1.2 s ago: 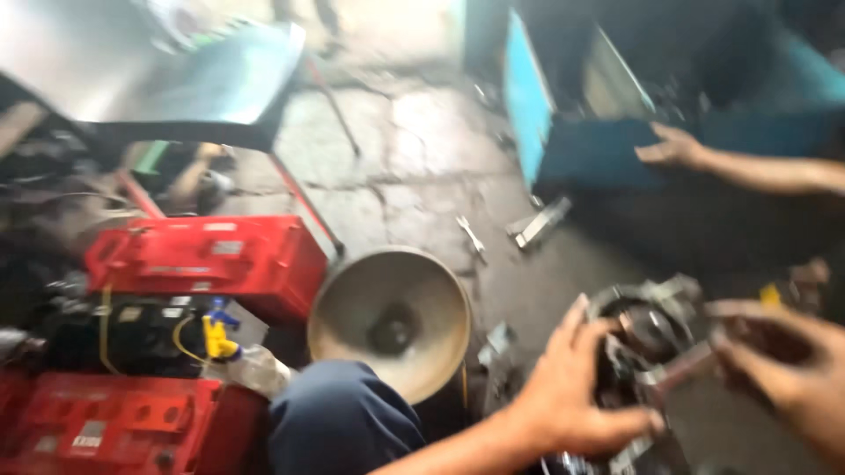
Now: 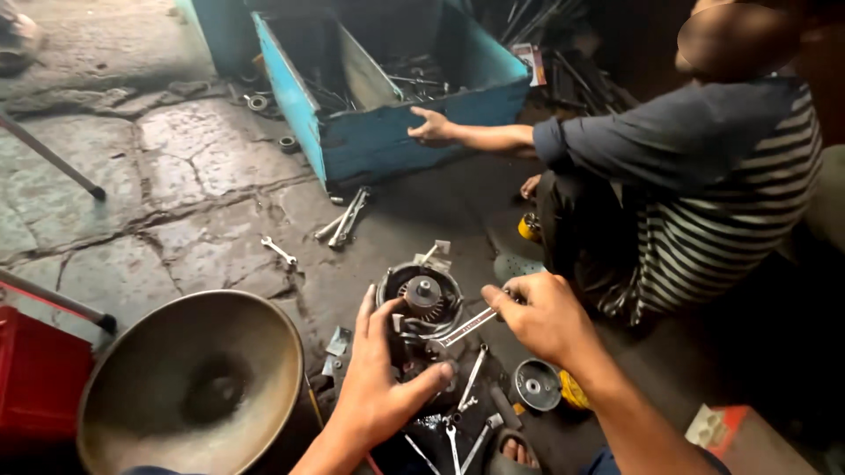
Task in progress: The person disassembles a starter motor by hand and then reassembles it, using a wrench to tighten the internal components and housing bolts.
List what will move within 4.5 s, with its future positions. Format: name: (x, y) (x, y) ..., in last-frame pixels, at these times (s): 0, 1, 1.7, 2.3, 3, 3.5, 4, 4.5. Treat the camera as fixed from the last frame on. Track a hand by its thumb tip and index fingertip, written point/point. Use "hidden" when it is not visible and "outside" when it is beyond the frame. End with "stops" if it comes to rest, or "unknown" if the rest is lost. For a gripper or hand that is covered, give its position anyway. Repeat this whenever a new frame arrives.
steel open-ended wrench: (470, 325) (470, 326) (463, 315) (436, 316) (452, 321) (452, 338) (445, 344) (440, 341)
left hand: (448, 373)/(398, 298) (470, 399)/(388, 293) (454, 385)/(386, 294) (451, 384)/(385, 294) (453, 383)/(392, 302) (465, 394)/(395, 302) (439, 386)/(381, 299) (393, 285)/(381, 254)
right hand: (488, 289)/(508, 306) (490, 297)/(489, 311) (476, 277)/(479, 293) (429, 281)/(426, 283) (460, 283)/(466, 281) (454, 336)/(466, 313) (448, 346)/(449, 328) (451, 336)/(454, 327)

